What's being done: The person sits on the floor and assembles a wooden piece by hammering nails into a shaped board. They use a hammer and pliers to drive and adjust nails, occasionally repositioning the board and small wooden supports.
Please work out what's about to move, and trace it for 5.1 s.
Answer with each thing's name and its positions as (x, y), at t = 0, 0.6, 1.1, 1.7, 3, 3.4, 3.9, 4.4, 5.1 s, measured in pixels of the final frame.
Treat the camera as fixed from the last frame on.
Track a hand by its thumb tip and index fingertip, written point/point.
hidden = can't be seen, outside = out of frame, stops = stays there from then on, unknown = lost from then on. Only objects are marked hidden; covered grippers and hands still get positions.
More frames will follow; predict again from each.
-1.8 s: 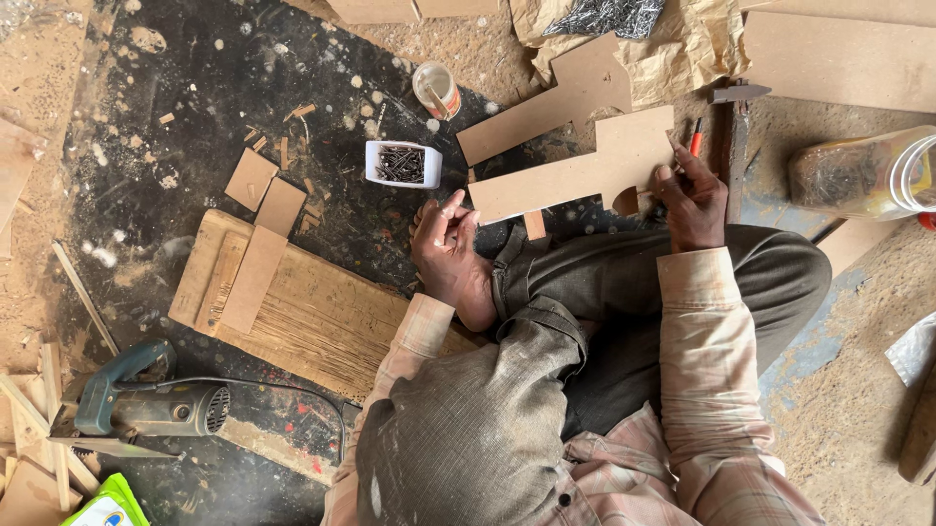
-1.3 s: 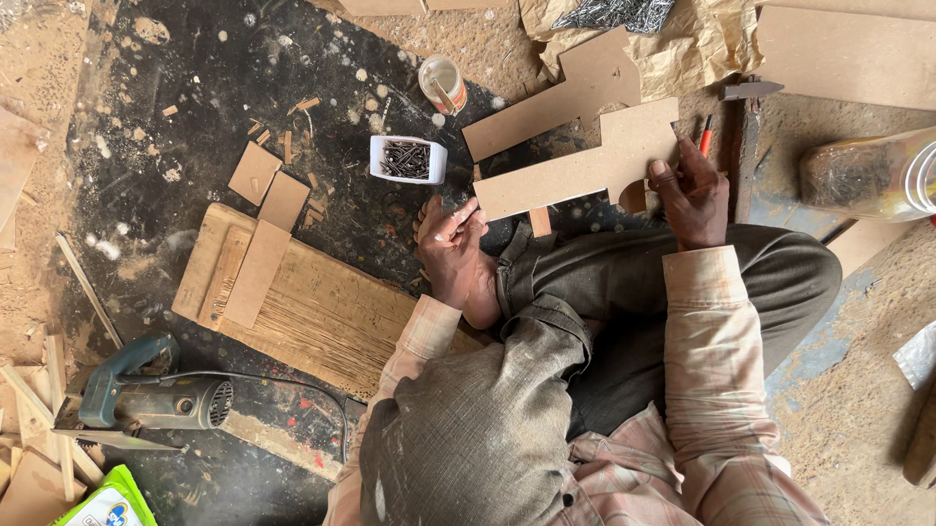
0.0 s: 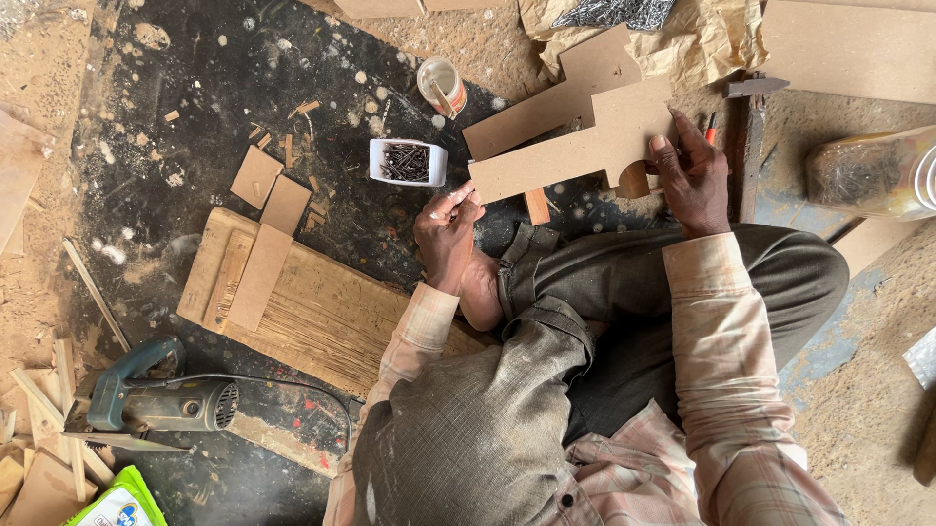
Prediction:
left hand: (475, 196)/(473, 184) (479, 194)/(474, 183) (480, 195)/(476, 182) (473, 198)/(472, 193) (476, 201)/(469, 187) (478, 199)/(469, 189) (480, 200)/(474, 190) (479, 199)/(476, 191) (481, 202)/(487, 202)
right hand: (656, 139)/(669, 110) (660, 138)/(673, 109) (654, 140)/(677, 107) (622, 154)/(673, 110) stops

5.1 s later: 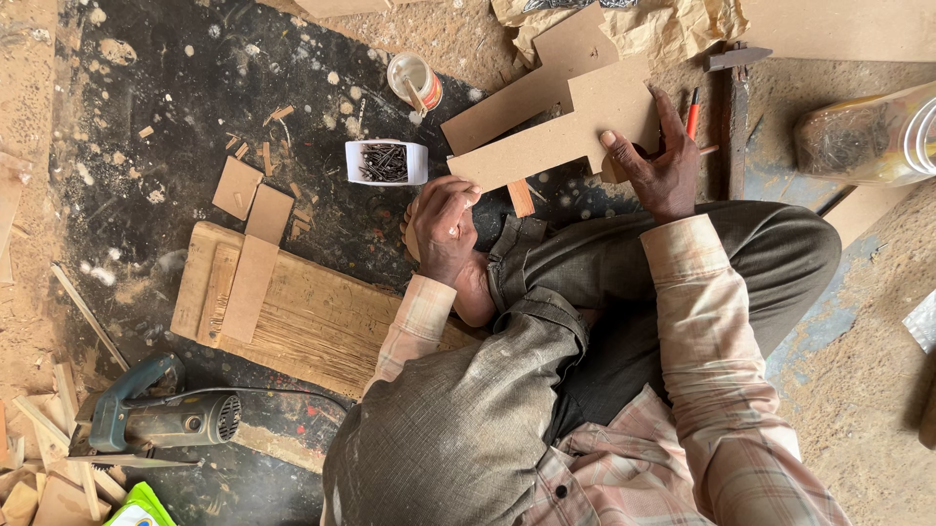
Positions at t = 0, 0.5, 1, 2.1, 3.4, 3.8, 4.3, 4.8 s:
truck-shaped light brown board: (565, 137) (560, 138) (564, 137) (583, 130) stops
hammer with wooden handle: (736, 111) (736, 111) (736, 111) (752, 61) (556, 197) (555, 193) (549, 188) (554, 164)
left hand: (469, 195)/(475, 194) (467, 197)/(471, 197) (472, 195)/(477, 197) (496, 183)/(488, 176) (503, 183)/(492, 169) (501, 183)/(491, 172) (501, 184)/(491, 173) (490, 191)/(479, 153)
right hand: (602, 138)/(649, 88) (600, 141)/(650, 91) (656, 119)/(682, 87) (731, 108)/(765, 75) (588, 229)/(582, 174) (582, 226)/(576, 173) (582, 224)/(575, 171) (575, 202)/(588, 146)

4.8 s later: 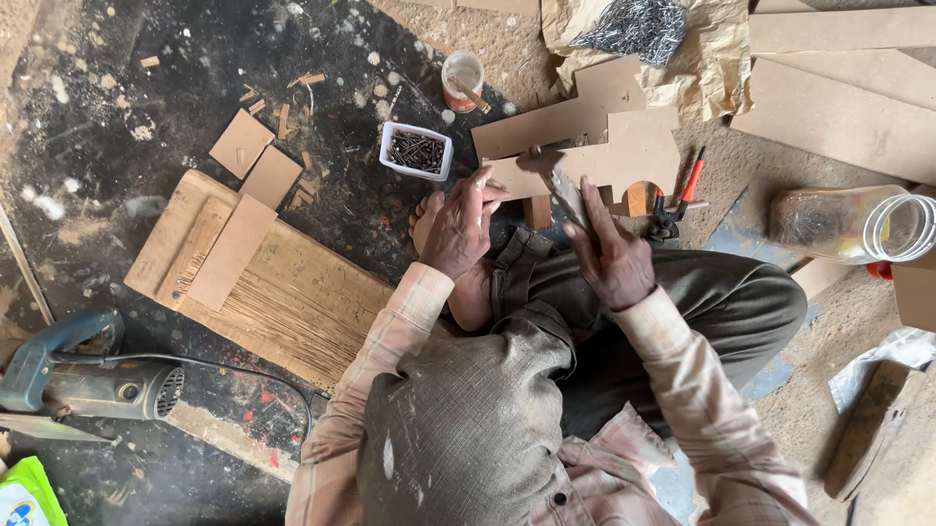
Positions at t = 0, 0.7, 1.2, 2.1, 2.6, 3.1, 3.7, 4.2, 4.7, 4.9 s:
hammer with wooden handle: (565, 190) (565, 154) (565, 154) (564, 159) (549, 215) (554, 210) (549, 205) (559, 203) (555, 207) (545, 211)
left hand: (489, 204)/(489, 166) (498, 206)/(490, 166) (504, 205)/(487, 168) (500, 208)/(496, 152) (502, 207)/(498, 151) (501, 204)/(496, 150) stops
right hand: (570, 229)/(595, 180) (542, 191)/(593, 145) (541, 191)/(593, 145) (556, 200)/(596, 152) (571, 254)/(566, 208) (567, 250)/(568, 203) (565, 245)/(568, 200) (571, 243)/(580, 197) (565, 246)/(573, 203) (561, 248)/(562, 207)

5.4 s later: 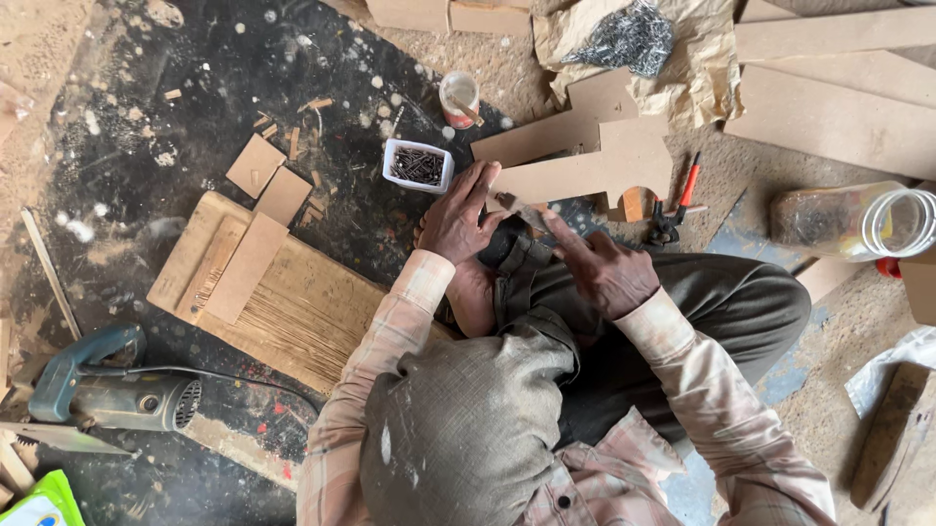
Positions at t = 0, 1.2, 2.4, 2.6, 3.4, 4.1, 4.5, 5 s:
truck-shaped light brown board: (588, 172) (565, 181) (543, 177) (537, 178) (532, 190) (535, 209) (527, 207) (528, 204)
hammer with wooden handle: (535, 221) (617, 164) (649, 148) (643, 149) (636, 162) (635, 179) (627, 180) (629, 172)
left hand: (504, 214)/(494, 164) (495, 194)/(490, 190) (525, 214)/(528, 154) (522, 215)/(524, 155) (533, 117)/(531, 98) (542, 82)/(536, 70) (527, 71)/(528, 66) (535, 74)/(543, 62)
right hand: (563, 256)/(556, 215) (607, 199)/(639, 162) (610, 179)/(671, 140) (606, 184)/(660, 146) (601, 192)/(655, 157) (600, 210)/(648, 178) (592, 214)/(641, 179) (591, 210)/(646, 174)

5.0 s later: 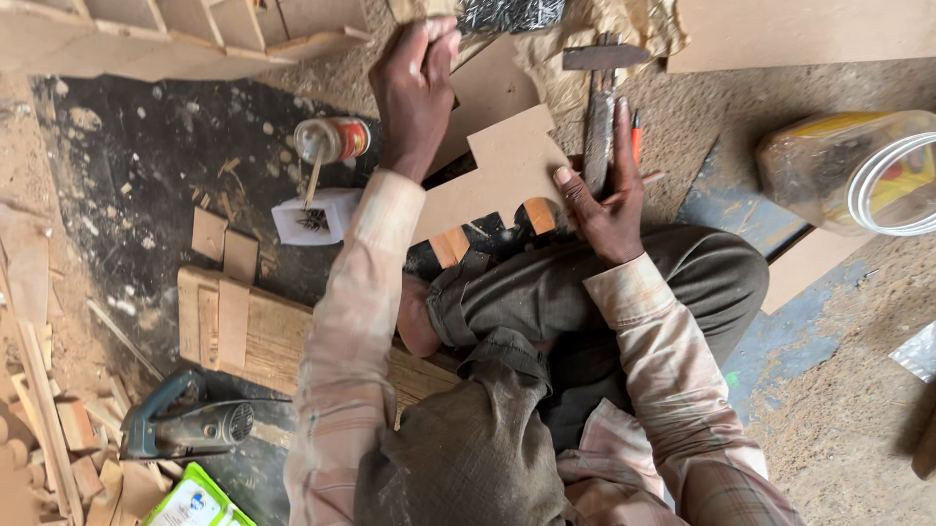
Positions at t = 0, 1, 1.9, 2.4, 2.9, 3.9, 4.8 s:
truck-shaped light brown board: (487, 184) (507, 167) (510, 165) (516, 160) (523, 155) stops
hammer with wooden handle: (600, 114) (641, 82) (647, 79) (653, 76) (659, 70) (674, 63) (570, 196)
left hand: (447, 36)/(450, 20) (468, 205)/(464, 201) (475, 199)/(471, 197) (481, 197)/(471, 194) (489, 190)/(477, 189) (496, 187)/(487, 187) (502, 187)/(493, 186)
right hand: (559, 174)/(625, 108) (594, 142)/(663, 75) (598, 139)/(671, 68) (602, 136)/(673, 67) (608, 131)/(683, 60) (622, 123)/(700, 53) (597, 234)/(596, 191)

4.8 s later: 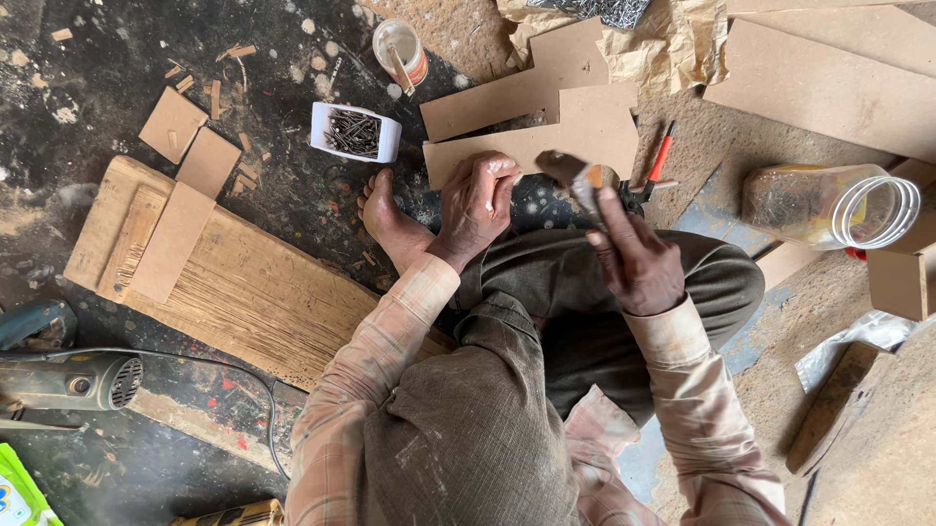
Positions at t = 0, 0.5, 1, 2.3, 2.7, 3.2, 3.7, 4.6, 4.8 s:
hammer with wooden handle: (584, 190) (567, 198) (569, 194) (575, 191) (575, 192) (573, 190) (571, 187) (671, 114) (678, 111)
left hand: (511, 173)/(508, 167) (512, 173)/(508, 167) (514, 169)/(508, 165) (511, 181)/(509, 143) (517, 181)/(513, 131) (515, 178)/(497, 119) stops
right hand: (595, 232)/(614, 187) (582, 240)/(583, 192) (583, 237)/(588, 190) (587, 235)/(598, 188) (585, 236)/(598, 190) (583, 232)/(595, 187) (582, 231)/(593, 185) (618, 159)/(676, 115) (620, 163)/(661, 129)

